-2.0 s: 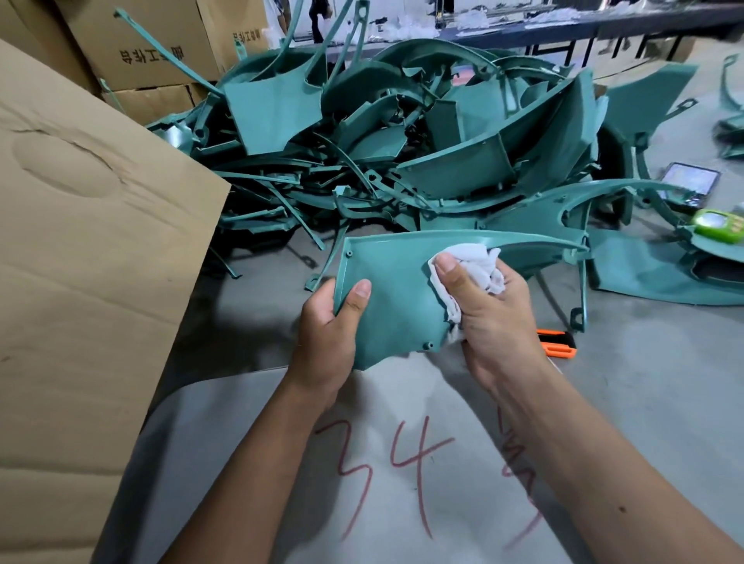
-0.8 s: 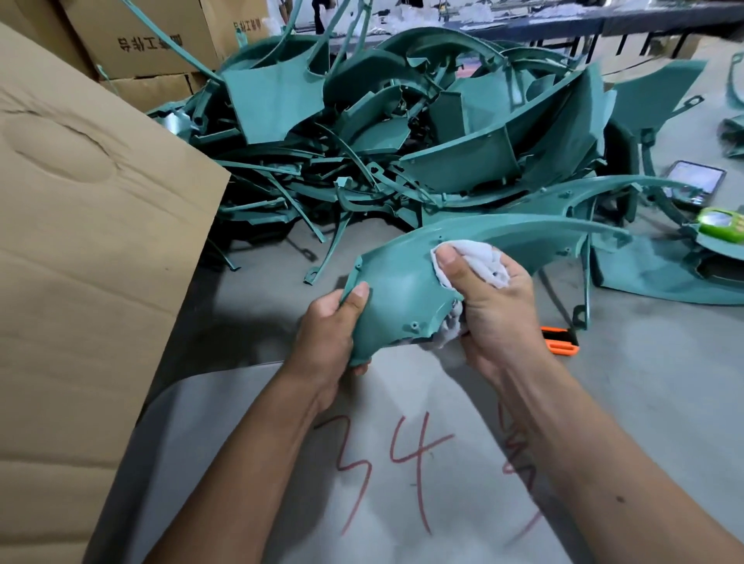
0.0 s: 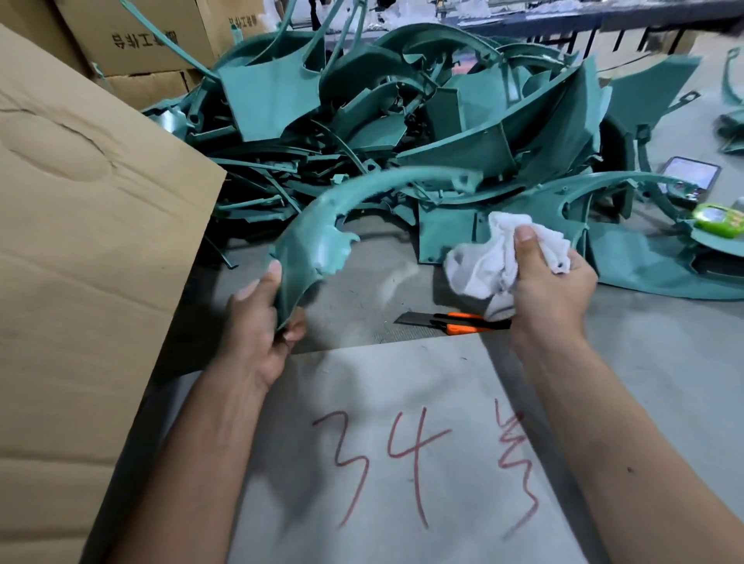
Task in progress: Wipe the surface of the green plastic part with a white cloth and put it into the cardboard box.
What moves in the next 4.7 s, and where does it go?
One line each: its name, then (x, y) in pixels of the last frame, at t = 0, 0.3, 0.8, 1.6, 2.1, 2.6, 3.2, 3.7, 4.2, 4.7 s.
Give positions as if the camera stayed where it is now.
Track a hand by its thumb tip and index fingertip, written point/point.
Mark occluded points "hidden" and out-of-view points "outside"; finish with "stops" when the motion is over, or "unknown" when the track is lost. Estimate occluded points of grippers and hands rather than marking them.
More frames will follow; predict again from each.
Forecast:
green plastic part: (314, 242) (339, 260) (312, 229) (388, 319) (394, 265) (347, 248) (276, 237) (312, 272) (402, 284) (386, 260)
white cloth: (494, 262) (506, 244) (500, 234) (449, 298) (467, 252) (414, 306) (382, 361) (444, 266) (477, 259) (470, 264)
left hand: (284, 265)/(296, 279) (299, 263)/(319, 278) (273, 260)/(285, 260) (354, 300)/(351, 295) (384, 267)/(375, 260) (335, 259)/(323, 252) (245, 229)/(237, 243) (299, 264)/(290, 285) (387, 279)/(382, 274) (401, 280)/(395, 272)
right hand: (523, 230)/(520, 237) (526, 218)/(506, 230) (488, 235)/(496, 224) (418, 267)/(422, 294) (434, 253)/(436, 258) (380, 287)/(381, 303) (342, 379)/(367, 388) (447, 242)/(435, 268) (439, 280)/(451, 271) (445, 256)/(447, 278)

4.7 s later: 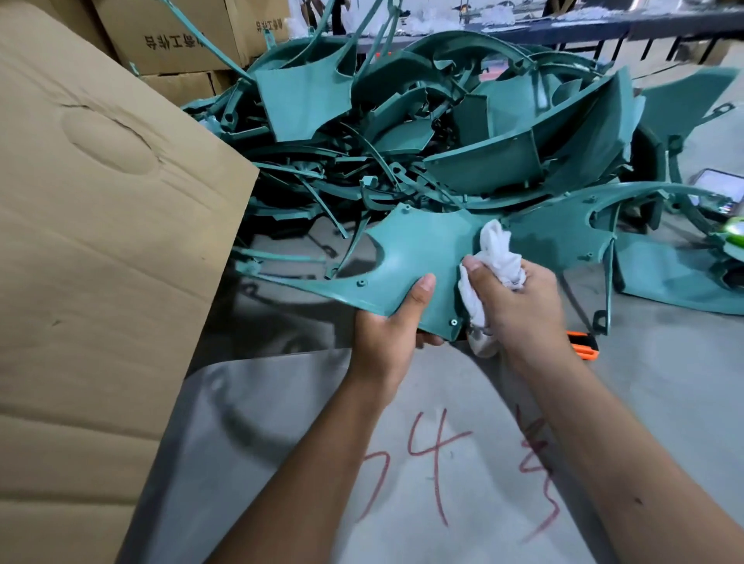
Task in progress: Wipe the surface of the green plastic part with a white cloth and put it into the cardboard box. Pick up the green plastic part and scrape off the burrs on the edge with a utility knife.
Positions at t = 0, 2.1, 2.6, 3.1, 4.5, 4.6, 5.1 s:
white cloth: (493, 270) (566, 269) stops
green plastic part: (488, 165) hidden hidden hidden (460, 122) (481, 67) (445, 180)

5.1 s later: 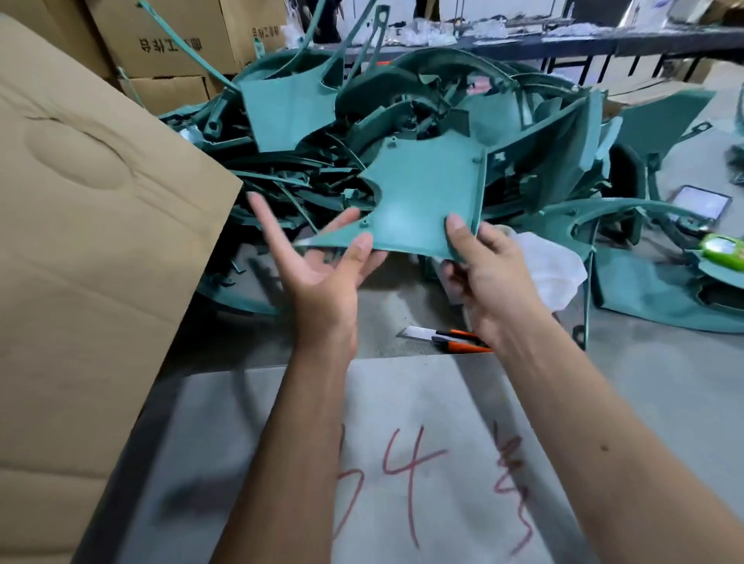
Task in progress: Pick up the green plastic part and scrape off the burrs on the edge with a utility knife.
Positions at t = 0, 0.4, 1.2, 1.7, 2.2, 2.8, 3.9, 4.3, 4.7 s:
green plastic part: (424, 195) (416, 226) (333, 297) (333, 302) (333, 305) (322, 303) (308, 275) (315, 278) (318, 275)
orange and black utility knife: (463, 341) (463, 341) (454, 282) (416, 303) (410, 312) (445, 277) (433, 299) (423, 299) (450, 284)
left hand: (368, 242)/(269, 200) (396, 256)/(385, 241) (288, 264)/(288, 292) (298, 260)/(303, 298) (299, 262)/(312, 293) (291, 256)/(299, 295) (251, 251)/(272, 289) (261, 252)/(277, 291) (257, 250)/(282, 281)
right hand: (449, 221)/(444, 227) (422, 273)/(410, 279) (421, 284)/(441, 290) (397, 303)/(416, 311) (391, 307)/(421, 326) (429, 265)/(449, 293) (415, 291)/(435, 314) (404, 290)/(424, 312) (433, 271)/(454, 305)

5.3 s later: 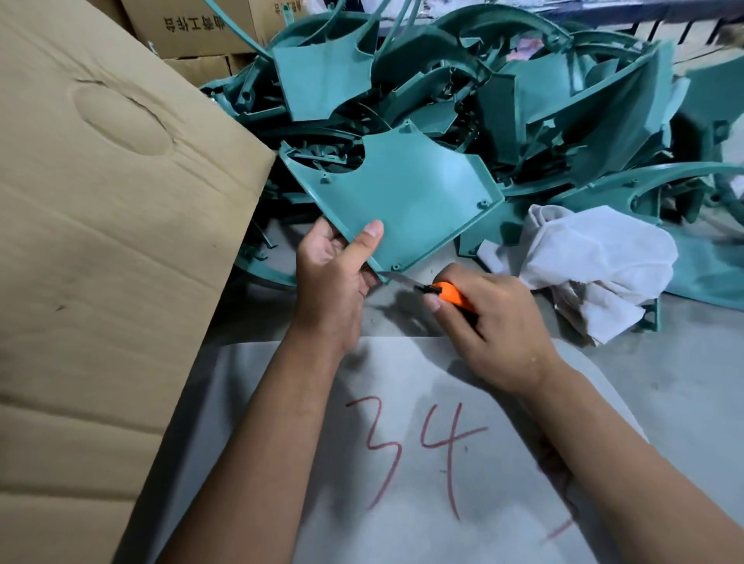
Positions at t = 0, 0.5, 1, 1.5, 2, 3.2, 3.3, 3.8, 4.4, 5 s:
green plastic part: (401, 198) (402, 199) (400, 196) (398, 211) (398, 232) (442, 217) (423, 205) (440, 220) (456, 224) (416, 203)
orange and black utility knife: (449, 294) (550, 241) (511, 252) (530, 249) (519, 255) (543, 242) (540, 243) (451, 277) (465, 267) (467, 277)
left hand: (377, 228)/(371, 206) (377, 231)/(372, 200) (367, 225)/(364, 196) (365, 236)/(365, 206) (359, 249)/(356, 217) (417, 240)/(427, 230) (390, 236)/(399, 241) (394, 255)/(406, 266) (419, 252)/(409, 283) (357, 253)/(380, 217)
right hand: (430, 290)/(449, 306) (537, 226)/(541, 264) (496, 243)/(509, 273) (513, 238)/(523, 277) (500, 246)/(515, 278) (528, 224)/(530, 224) (527, 227)/(518, 242) (436, 267)/(449, 286) (451, 254)/(462, 275) (446, 265)/(464, 290)

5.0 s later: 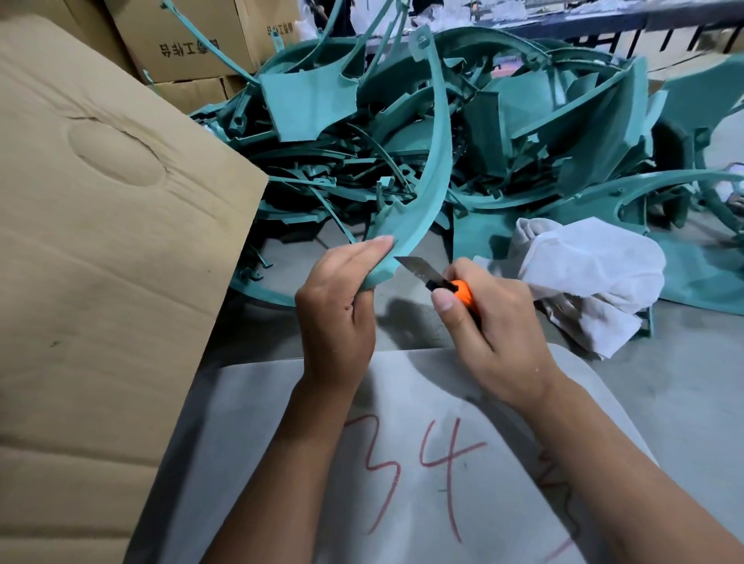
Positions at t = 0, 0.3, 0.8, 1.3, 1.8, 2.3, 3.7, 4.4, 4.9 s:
green plastic part: (407, 221) (418, 227) (450, 242) (417, 264) (342, 292) (342, 293) (379, 282) stops
orange and black utility knife: (459, 293) (506, 261) (539, 248) (508, 261) (505, 254) (455, 281) (495, 255) (475, 261) (476, 260)
left hand: (350, 272)/(372, 236) (357, 274)/(386, 238) (393, 277)/(416, 252) (385, 268)/(383, 286) (282, 284)/(307, 271) (284, 282)/(281, 294) (366, 301)/(379, 273) (392, 318)/(426, 286) (392, 314)/(425, 290)
right hand: (438, 282)/(458, 306) (489, 251)/(507, 286) (523, 240)/(531, 269) (488, 251)/(505, 279) (491, 244)/(508, 278) (440, 274)/(459, 300) (483, 251)/(482, 259) (464, 261)/(468, 262) (470, 257)/(474, 261)

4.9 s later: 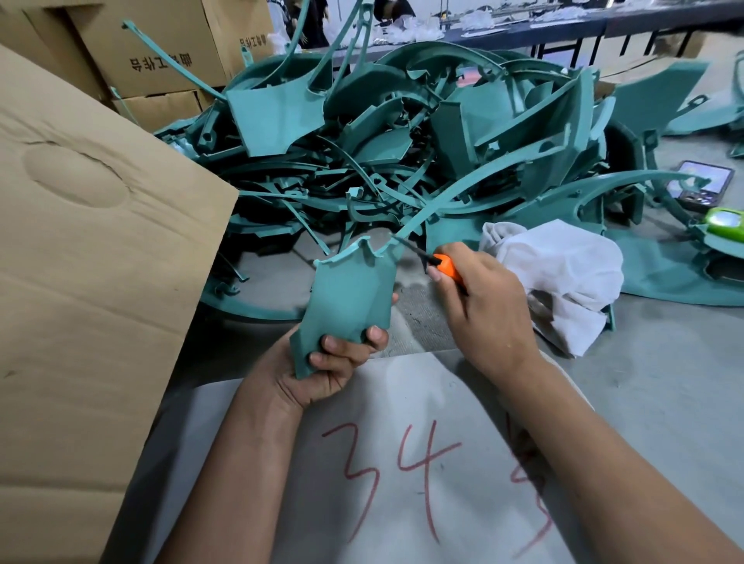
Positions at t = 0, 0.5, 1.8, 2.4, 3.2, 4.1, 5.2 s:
green plastic part: (351, 297) (344, 292) (320, 289) (356, 299) (350, 275) (346, 271) (331, 280)
orange and black utility knife: (444, 266) (455, 261) (543, 239) (430, 272) (417, 283) (418, 287) (415, 302)
left hand: (362, 324)/(397, 298) (357, 326)/(393, 299) (327, 306)/(361, 297) (381, 316)/(398, 318) (339, 288)/(357, 283) (330, 314)/(330, 282) (283, 297)/(275, 266)
right hand: (438, 264)/(443, 267) (444, 258)/(447, 258) (538, 234)/(540, 228) (417, 268)/(426, 276) (408, 276)/(415, 301) (404, 284)/(414, 297) (397, 301)/(413, 313)

